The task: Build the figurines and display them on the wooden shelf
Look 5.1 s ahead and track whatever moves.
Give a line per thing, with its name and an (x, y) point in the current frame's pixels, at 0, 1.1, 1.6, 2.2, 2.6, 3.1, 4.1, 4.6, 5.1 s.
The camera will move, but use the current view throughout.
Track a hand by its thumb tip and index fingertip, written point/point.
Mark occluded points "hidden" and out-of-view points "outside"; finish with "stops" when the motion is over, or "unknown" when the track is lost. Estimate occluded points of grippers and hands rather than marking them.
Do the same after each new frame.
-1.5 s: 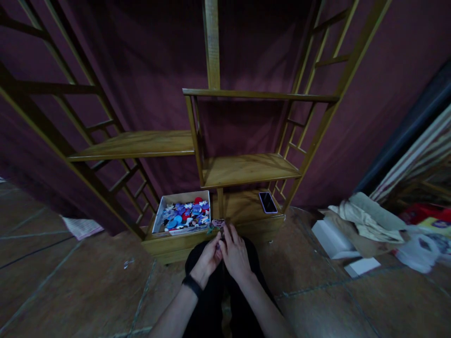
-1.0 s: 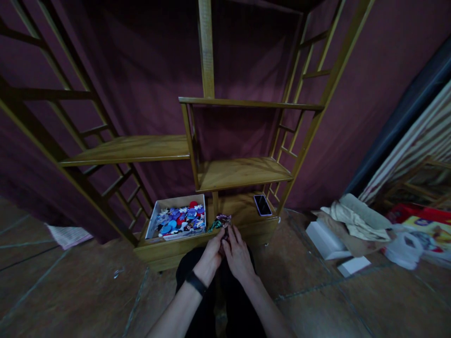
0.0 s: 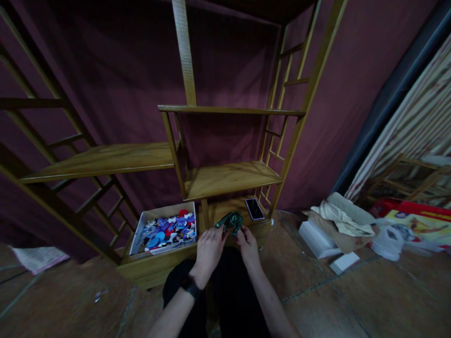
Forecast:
green and brown figurine: (231, 223) (257, 205) (260, 200) (241, 171) (240, 174) (234, 176) (246, 185) (250, 193) (253, 193)
left hand: (224, 237)/(222, 229) (243, 216)/(249, 207) (244, 213)/(252, 200) (242, 182)/(233, 180) (238, 187)/(226, 183) (231, 190)/(222, 189) (238, 201)/(236, 191) (234, 214)/(244, 200) (236, 211)/(244, 193)
right hand: (240, 231)/(238, 225) (252, 212)/(252, 205) (257, 207)/(255, 202) (254, 182)/(254, 175) (243, 184)/(239, 180) (247, 194)/(247, 189) (243, 196)/(243, 190) (249, 195)/(245, 195) (248, 199)/(245, 196)

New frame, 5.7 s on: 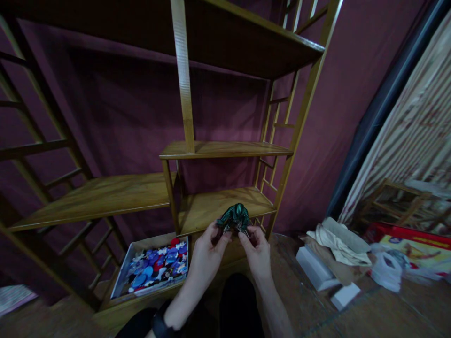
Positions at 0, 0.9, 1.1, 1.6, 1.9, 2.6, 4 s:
green and brown figurine: (236, 219) (237, 217) (238, 217) (248, 227) (257, 239) (254, 234) (254, 126)
left hand: (230, 233)/(230, 220) (230, 229)/(229, 217) (229, 233)/(229, 220) (235, 247)/(240, 230) (240, 254)/(249, 236) (238, 246)/(245, 229) (257, 136)/(254, 136)
right hand: (242, 234)/(244, 231) (247, 239)/(248, 233) (245, 240)/(245, 234) (242, 241)/(242, 232) (249, 247)/(252, 234) (250, 242)/(253, 234) (258, 140)/(260, 141)

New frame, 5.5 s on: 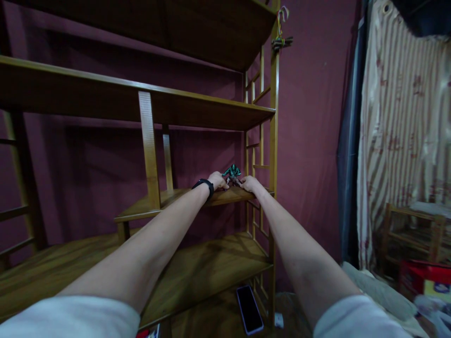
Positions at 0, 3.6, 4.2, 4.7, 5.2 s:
right hand: (239, 187)/(240, 186) outside outside outside outside

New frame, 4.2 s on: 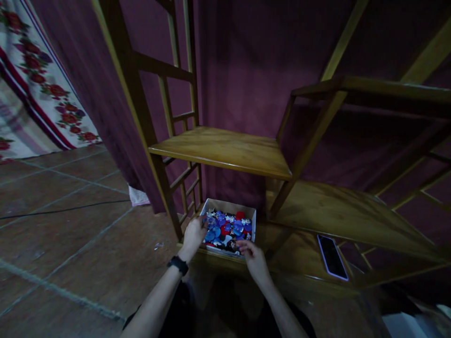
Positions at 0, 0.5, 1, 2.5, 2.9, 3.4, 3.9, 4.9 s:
small silver-white figurine: hidden (211, 221) (224, 223) (241, 265) (236, 265) (238, 265) (242, 272) (247, 278)
right hand: (244, 250)/(236, 245) (229, 237)/(226, 236) (232, 232)/(227, 233) (251, 283)/(247, 280) (243, 285)/(239, 277) (245, 286)/(240, 277) (250, 291)/(243, 283) (251, 290)/(247, 285)

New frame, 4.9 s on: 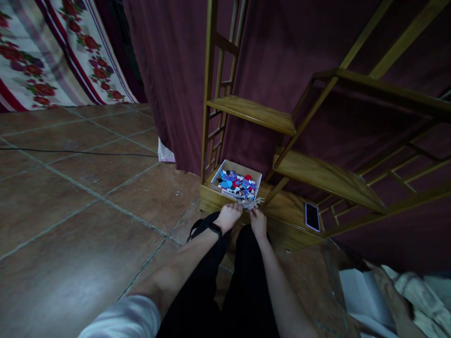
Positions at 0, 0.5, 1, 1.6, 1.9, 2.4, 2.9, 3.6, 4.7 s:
left hand: (238, 212)/(240, 211) (238, 211)/(241, 211) (242, 205)/(242, 206) (248, 207)/(244, 209) (248, 208)/(245, 210) (246, 207)/(243, 207) stops

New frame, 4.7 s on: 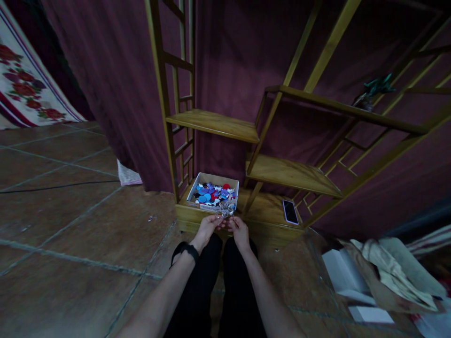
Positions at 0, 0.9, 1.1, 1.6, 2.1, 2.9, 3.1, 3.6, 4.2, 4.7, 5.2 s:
left hand: (225, 220)/(226, 219) (225, 221)/(222, 218) (225, 221)/(222, 219) (224, 221)/(222, 222) (224, 219)/(223, 219) (229, 221)/(226, 222) (229, 223)/(227, 222) (230, 223)/(228, 222) (229, 223)/(227, 222) (230, 223)/(226, 223) (233, 226)/(230, 224)
right hand: (231, 222)/(229, 222) (231, 224)/(229, 222) (229, 226)/(227, 223) (224, 230)/(222, 230) (228, 227)/(225, 228) (231, 227)/(228, 224) (230, 228)/(226, 226) (230, 227)/(228, 226) (235, 225)/(231, 221) (242, 221)/(238, 217) (240, 221)/(237, 219)

